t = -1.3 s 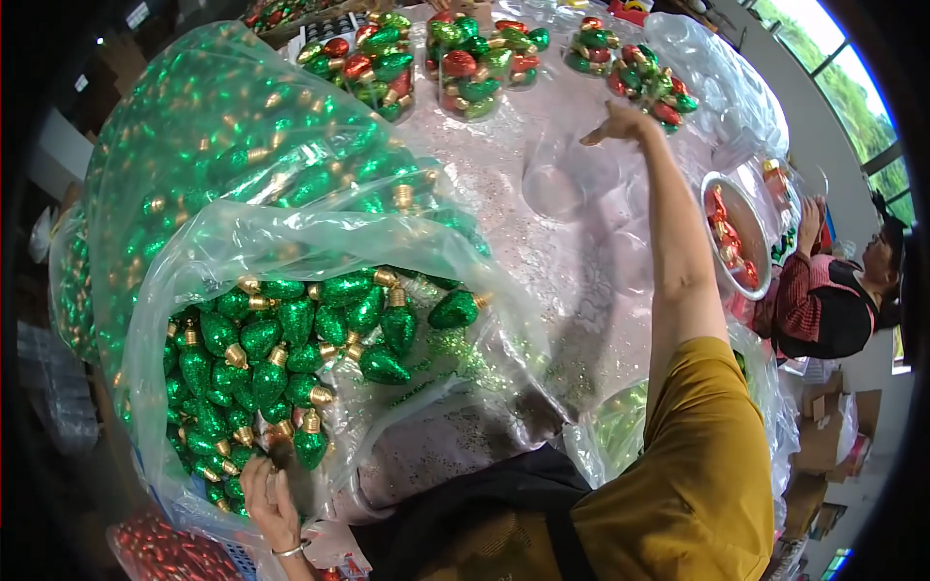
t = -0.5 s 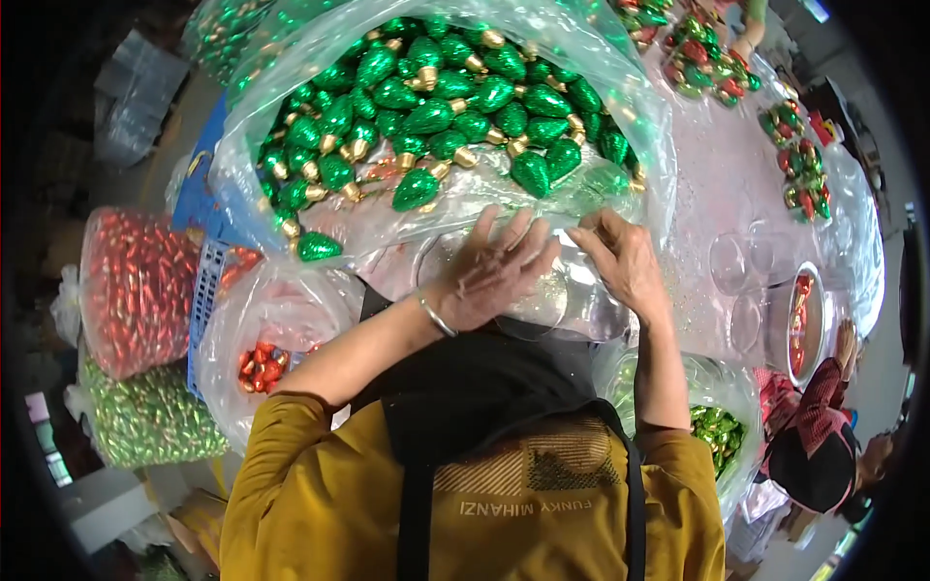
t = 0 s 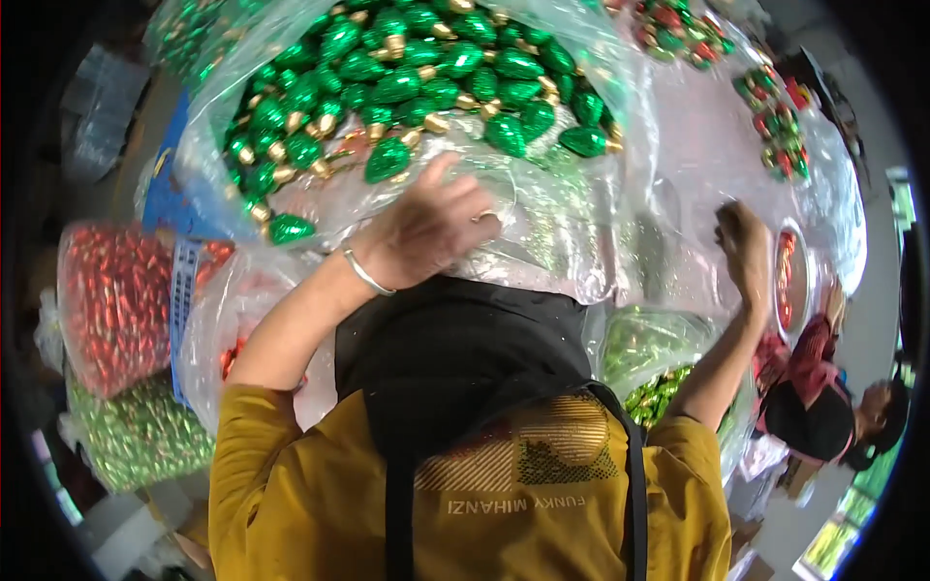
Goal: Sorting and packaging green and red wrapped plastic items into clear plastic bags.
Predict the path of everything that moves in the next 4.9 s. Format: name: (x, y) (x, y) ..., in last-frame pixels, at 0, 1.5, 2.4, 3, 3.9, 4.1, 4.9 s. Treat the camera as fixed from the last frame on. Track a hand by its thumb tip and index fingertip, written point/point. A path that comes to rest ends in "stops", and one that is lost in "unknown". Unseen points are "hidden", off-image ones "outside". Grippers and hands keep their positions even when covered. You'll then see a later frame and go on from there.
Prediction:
clear plastic tub: (477, 215) (450, 231) (450, 231) (450, 231) (479, 240) (478, 235) (494, 234)
red glitter bulb ornament: hidden hidden (307, 354) (486, 170) (444, 230) (458, 207) hidden
dark green glitter bulb ornament: hidden hidden (537, 110) (489, 265) stops
lime glitter bulb ornament: hidden (668, 259) (560, 123) (528, 206) (526, 266) stops
left hand: (472, 234)/(484, 232) (293, 367)/(296, 362) (310, 359)/(300, 347) (465, 220)/(462, 143) (429, 266)/(438, 253) (425, 245)/(434, 233) (432, 247)/(457, 232)
right hand: (728, 224)/(728, 218) (670, 235)/(671, 229) (516, 109)/(524, 87) (502, 168)/(529, 142) (541, 285)/(550, 276) (540, 273)/(549, 260) (479, 231)/(471, 217)

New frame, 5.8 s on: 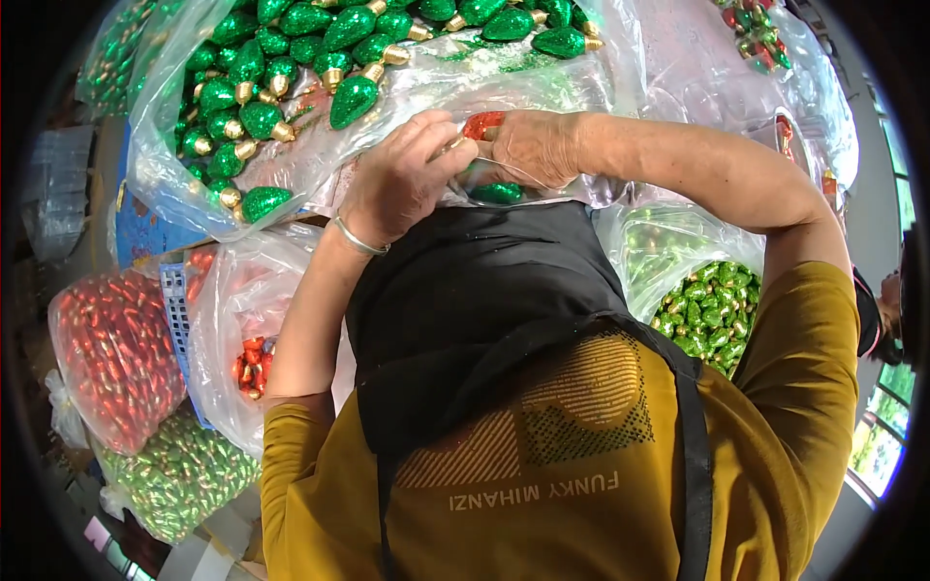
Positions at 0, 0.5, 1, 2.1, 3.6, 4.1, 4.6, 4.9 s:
clear plastic tub: (509, 163) (511, 157) (511, 158) (491, 143) stops
red glitter bulb ornament: hidden hidden hidden hidden hidden hidden (245, 341) (473, 62)
dark green glitter bulb ornament: hidden hidden hidden hidden (658, 8) (627, 31) (585, 38) (632, 7)
lime glitter bulb ornament: hidden hidden hidden hidden (661, 68) (629, 118) (626, 109) (620, 73)
left hand: (440, 164)/(467, 146) (442, 163)/(469, 145) (444, 160)/(465, 145) (230, 235)/(222, 224) (325, 382)/(325, 378) (319, 368)/(322, 364) (261, 332)/(248, 328) (473, 88)/(469, 22)
right hand: (514, 176)/(472, 172) (497, 182)/(465, 162) (472, 160)/(464, 148) (639, 325)/(644, 321) (665, 21)/(636, 12) (662, 51)/(626, 31) (607, 42)/(595, 26) (656, 23)/(635, 6)

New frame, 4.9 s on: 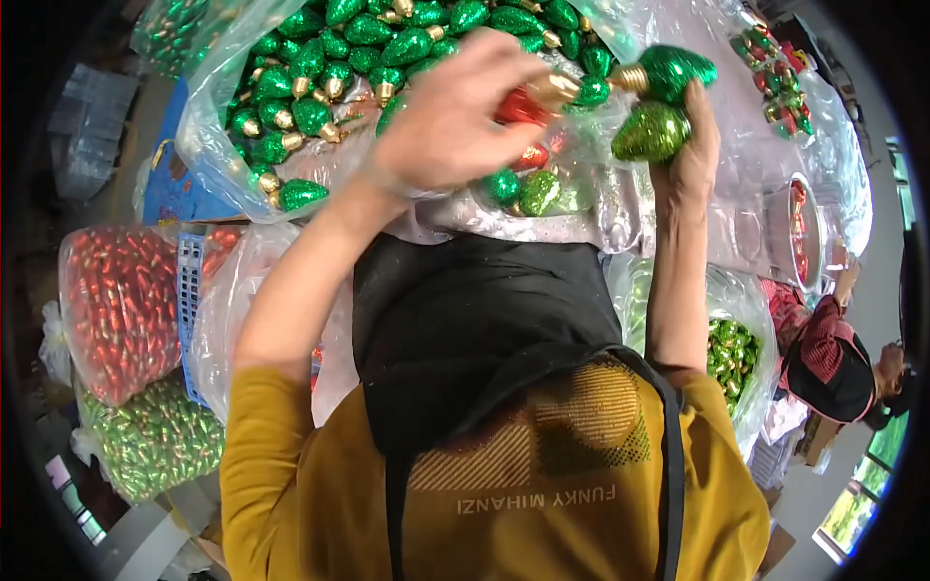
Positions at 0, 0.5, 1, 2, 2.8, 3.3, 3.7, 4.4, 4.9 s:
red glitter bulb ornament: (526, 103) (532, 196) (551, 198) hidden hidden hidden (528, 173) stops
dark green glitter bulb ornament: (671, 73) (573, 134) (560, 141) hidden (557, 155) stops
lime glitter bulb ornament: (651, 132) (621, 141) (597, 132) (639, 146) (571, 94) (501, 140) (517, 123) (500, 122) (488, 121)
left hand: (522, 126)/(529, 67) (545, 212)/(553, 183) (526, 215)/(536, 198) (539, 227)/(536, 221) (534, 215)/(537, 202) (536, 211)/(541, 200) (526, 192)/(536, 178) (541, 174)/(555, 138) (213, 226)/(215, 226)
right hand: (690, 90)/(674, 72) (589, 150)/(598, 111) (577, 148)/(600, 129) (582, 184)/(579, 184) (554, 105)/(559, 105) (534, 154)/(504, 133) (551, 133)/(525, 126) (630, 366)/(638, 356) (665, 268)/(658, 258)

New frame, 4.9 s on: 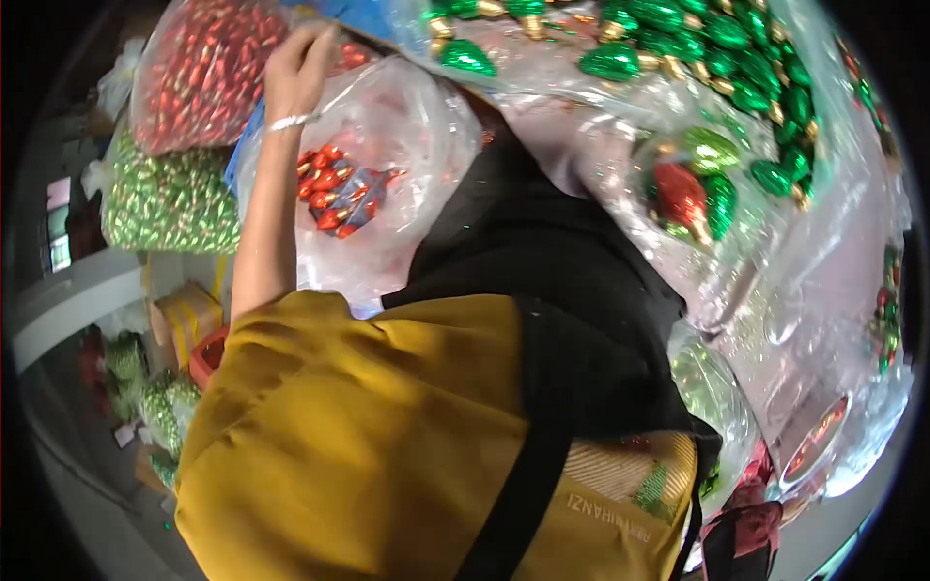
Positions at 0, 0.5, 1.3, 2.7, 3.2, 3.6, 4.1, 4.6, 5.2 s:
red glitter bulb ornament: hidden hidden (325, 128) (723, 117) (715, 112) (718, 122) (733, 143) (732, 145) (722, 156)
dark green glitter bulb ornament: (772, 177) (766, 169) (758, 158) (728, 148) (735, 136) (724, 161) (733, 176) stops
lime glitter bulb ornament: hidden hidden hidden (757, 182) (766, 187) (765, 184) (763, 181) (744, 185) (726, 192)
left hand: (328, 47)/(330, 48) (344, 225)/(348, 215) (332, 136)/(329, 114) (720, 129)/(741, 128) (721, 121)/(737, 119) (715, 121)/(731, 110) (715, 142)/(740, 132) (696, 160)/(707, 152) (708, 156)/(728, 145)
right hand: (703, 349)/(703, 336) (758, 295)/(743, 284) (762, 173)/(773, 144) (725, 174)/(746, 150) (723, 174)/(740, 130) (735, 200)/(741, 172) (778, 138)/(766, 126) (761, 149)/(780, 145) (742, 183)/(754, 158)

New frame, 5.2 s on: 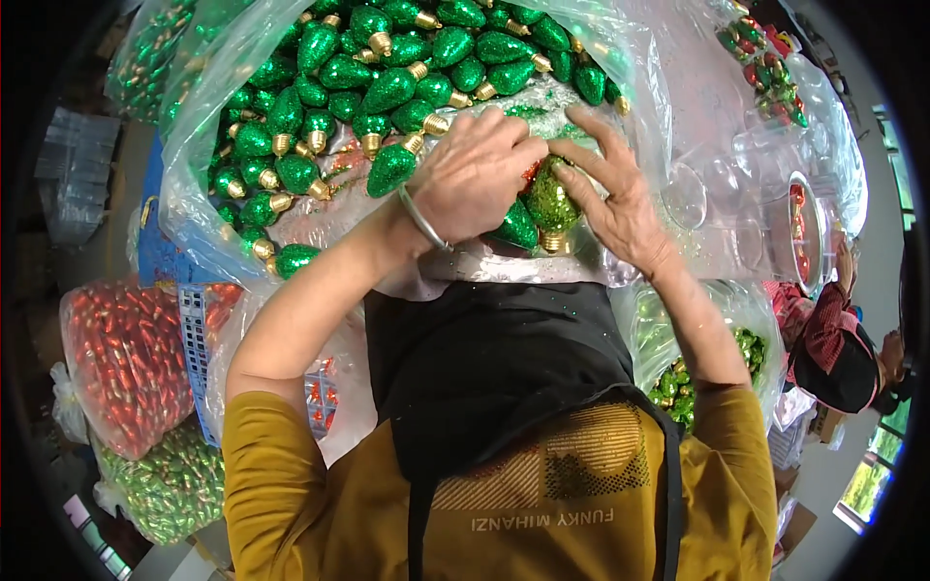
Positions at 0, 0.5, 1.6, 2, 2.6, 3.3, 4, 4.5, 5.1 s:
clear plastic tub: (523, 211) (523, 211) (520, 201) (516, 191) (518, 196) (523, 235) (482, 228) (471, 211) (744, 21)
red glitter bulb ornament: (529, 171) (543, 161) (521, 156) (510, 156) (507, 161) (486, 174) (465, 188) (452, 172) hidden
dark green glitter bulb ornament: (516, 225) (516, 225) (531, 209) (522, 205) (531, 206) (564, 251) (493, 257) (501, 231) hidden
lime glitter bulb ornament: (552, 199) (564, 190) (579, 126) (563, 140) (538, 150) (542, 191) (507, 179) (501, 168) hidden
left hand: (518, 184)/(527, 158) (540, 163)/(536, 140) (537, 224)/(514, 135) (534, 221)/(498, 127) (542, 220)/(486, 130) (538, 200)/(546, 156) (473, 189)/(472, 159) (451, 176)/(429, 154) (225, 299)/(222, 296)
right hand: (558, 180)/(554, 147) (572, 159)/(574, 144) (607, 100)/(613, 77) (547, 101)/(535, 76) (529, 164)/(531, 114) (539, 247)/(550, 194) (524, 267)/(524, 221) (523, 236)/(504, 219) (794, 49)/(789, 31)

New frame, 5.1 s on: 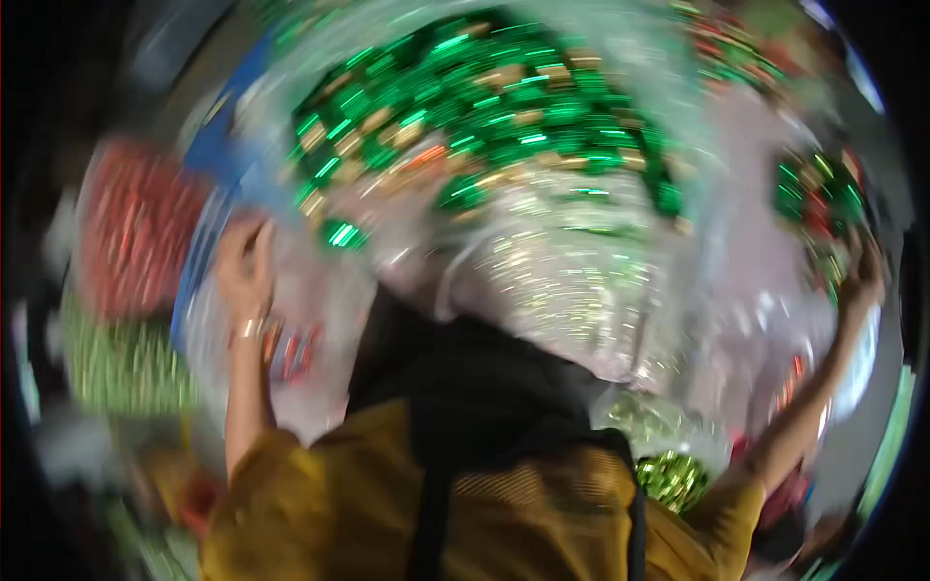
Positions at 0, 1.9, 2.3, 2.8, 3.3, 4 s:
clear plastic bag with a few red bulbs: (283, 334) (216, 339) (222, 363) (212, 404) (220, 381) (218, 419)
left hand: (267, 233)/(265, 228) (221, 239)/(219, 229) (185, 354)/(190, 339) (346, 332)/(353, 321) (307, 354)/(305, 336) (305, 470)/(312, 478)
right hand: (849, 241)/(852, 223) (337, 384)/(319, 343) (252, 311)/(249, 314) (182, 338)/(184, 340) (160, 320)/(159, 322) (230, 358)/(230, 362)

